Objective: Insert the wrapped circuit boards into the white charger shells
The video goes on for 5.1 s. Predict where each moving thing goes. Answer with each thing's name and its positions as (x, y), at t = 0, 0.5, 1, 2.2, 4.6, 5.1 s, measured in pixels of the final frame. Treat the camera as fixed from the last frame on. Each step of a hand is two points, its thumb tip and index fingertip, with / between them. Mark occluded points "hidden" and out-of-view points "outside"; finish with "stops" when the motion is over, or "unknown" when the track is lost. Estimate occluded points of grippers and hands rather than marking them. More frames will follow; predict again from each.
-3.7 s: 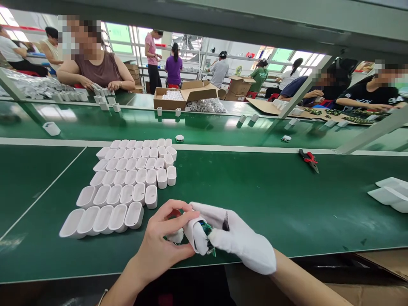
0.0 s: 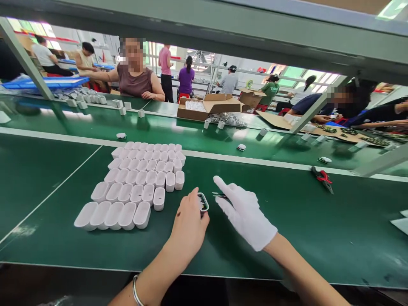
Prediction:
white charger shell: (202, 202) (199, 207) (200, 208) (199, 208) (189, 142) (189, 142)
left hand: (201, 211)/(197, 185) (197, 212)/(198, 195) (195, 214)/(198, 196) (195, 213)/(197, 194) (177, 245)/(208, 200) unknown
right hand: (219, 196)/(214, 181) (218, 190)/(212, 198) (213, 190)/(209, 199) (213, 192)/(209, 201) (216, 181)/(216, 170) unknown

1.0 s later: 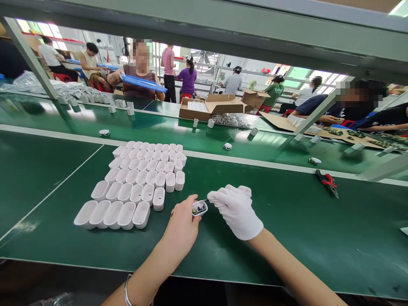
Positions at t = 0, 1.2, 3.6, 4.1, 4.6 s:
white charger shell: (200, 208) (199, 209) (190, 141) stops
left hand: (195, 214)/(198, 196) (194, 213)/(197, 194) (172, 246)/(207, 201) unknown
right hand: (213, 191)/(209, 200) (213, 193)/(209, 202) (217, 182)/(216, 170) unknown

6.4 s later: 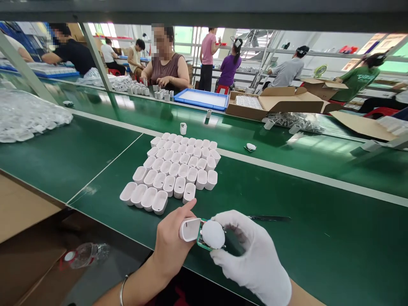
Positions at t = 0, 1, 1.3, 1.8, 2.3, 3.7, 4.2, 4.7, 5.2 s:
white charger shell: (190, 229) (200, 224) (200, 224) (201, 224) (205, 231) (205, 222) (210, 227) (208, 226) (221, 190)
wrapped circuit board: (212, 235) (213, 231) (214, 233) (213, 232) (211, 231) (205, 223) (209, 228) (208, 227) hidden
black tweezers: (269, 218) (269, 218) (269, 218) (269, 218) (269, 218) (225, 215) (229, 218) (263, 212) (244, 186)
left hand: (195, 222)/(195, 199) (196, 223)/(210, 207) (196, 223)/(210, 207) (196, 224)/(210, 207) (207, 231)/(212, 211) (206, 229)/(210, 212) (208, 233)/(215, 216) (207, 233)/(215, 215) (194, 199)/(199, 180)
right hand: (218, 245)/(214, 231) (223, 232)/(215, 233) (224, 230)/(214, 229) unknown

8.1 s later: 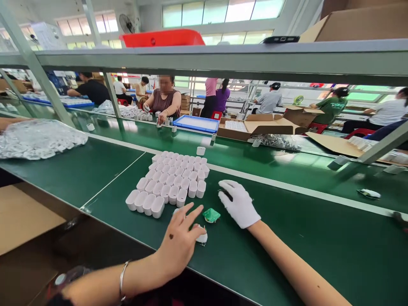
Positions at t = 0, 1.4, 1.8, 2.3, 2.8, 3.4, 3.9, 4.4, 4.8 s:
white charger shell: (201, 189) (180, 221) (175, 217) (174, 218) (173, 217) (185, 215) (187, 218) (187, 220) (190, 222)
wrapped circuit board: (211, 215) (225, 217) (219, 221) (206, 219) (222, 206) (207, 211) (199, 216) (199, 220) (199, 220)
left hand: (195, 224)/(203, 231) (185, 216)/(189, 202) (182, 211)/(184, 200) (182, 211)/(184, 202) (182, 211)/(183, 201) (187, 216)/(191, 193) (188, 218)/(198, 198) (190, 218)/(198, 203) (191, 219)/(200, 205)
right hand: (219, 192)/(215, 183) (233, 225)/(229, 221) (223, 213)/(215, 191) (215, 221)/(199, 210) (231, 210)/(229, 195) (212, 212)/(211, 202) (205, 220)/(198, 212) (207, 221)/(199, 220) (203, 223)/(194, 219)

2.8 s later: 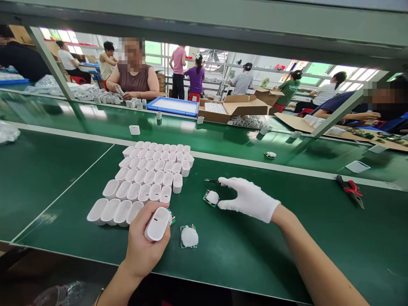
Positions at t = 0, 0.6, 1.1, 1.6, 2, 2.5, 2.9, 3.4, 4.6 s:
white charger shell: (157, 224) (172, 219) (174, 224) (174, 228) (179, 228) (184, 232) (212, 171) (238, 148) (238, 148)
white charger shell: (165, 195) (165, 195) (165, 195) (165, 195) (165, 195) (165, 195) (165, 195) (165, 195) (189, 214)
wrapped circuit board: (211, 198) (198, 216) (189, 225) (190, 231) (189, 229) (187, 230) hidden hidden hidden
wrapped circuit board: (270, 155) (270, 155) (270, 155) (270, 155) (270, 155) (270, 155) (270, 155) (208, 144) (206, 212)
left hand: (167, 219)/(167, 206) (174, 223)/(176, 196) (176, 225)/(186, 202) (177, 225)/(186, 209) (179, 226)/(189, 210) (189, 237)/(191, 207) (181, 220)/(184, 201) (147, 210)/(156, 204) (191, 220)/(187, 179)
right hand: (220, 201)/(217, 184) (203, 215)/(202, 205) (196, 228)/(188, 222) (199, 231)/(190, 233) (195, 233)/(184, 231) (181, 241)/(181, 202) (211, 169)/(211, 167) (208, 145)/(213, 141) (211, 225)/(213, 211)

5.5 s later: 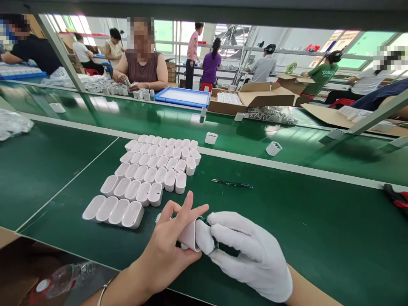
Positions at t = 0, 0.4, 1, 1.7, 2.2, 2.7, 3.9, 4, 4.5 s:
white charger shell: (189, 235) (197, 238) (208, 241) (263, 145) (214, 138) stops
white charger shell: (155, 194) (155, 194) (155, 194) (155, 194) (154, 200) (183, 212) (189, 220) (188, 220) (197, 231)
wrapped circuit board: (190, 245) (190, 245) (190, 245) (190, 245) (190, 245) (203, 224) hidden hidden (205, 229)
wrapped circuit board: (205, 237) (206, 239) (212, 243) hidden hidden hidden hidden hidden hidden
left hand: (197, 229)/(192, 192) (195, 230)/(195, 194) (203, 242)/(193, 201) (152, 203)/(151, 200) (157, 204)/(157, 213) (181, 214)/(186, 189) (185, 222)/(196, 200) (185, 222)/(196, 202) (193, 231)/(182, 184)
right hand: (215, 237)/(206, 234) (208, 237)/(202, 243) (199, 253)/(190, 212) (258, 141)/(261, 143) (188, 268)/(187, 229) (202, 227)/(197, 214) unknown

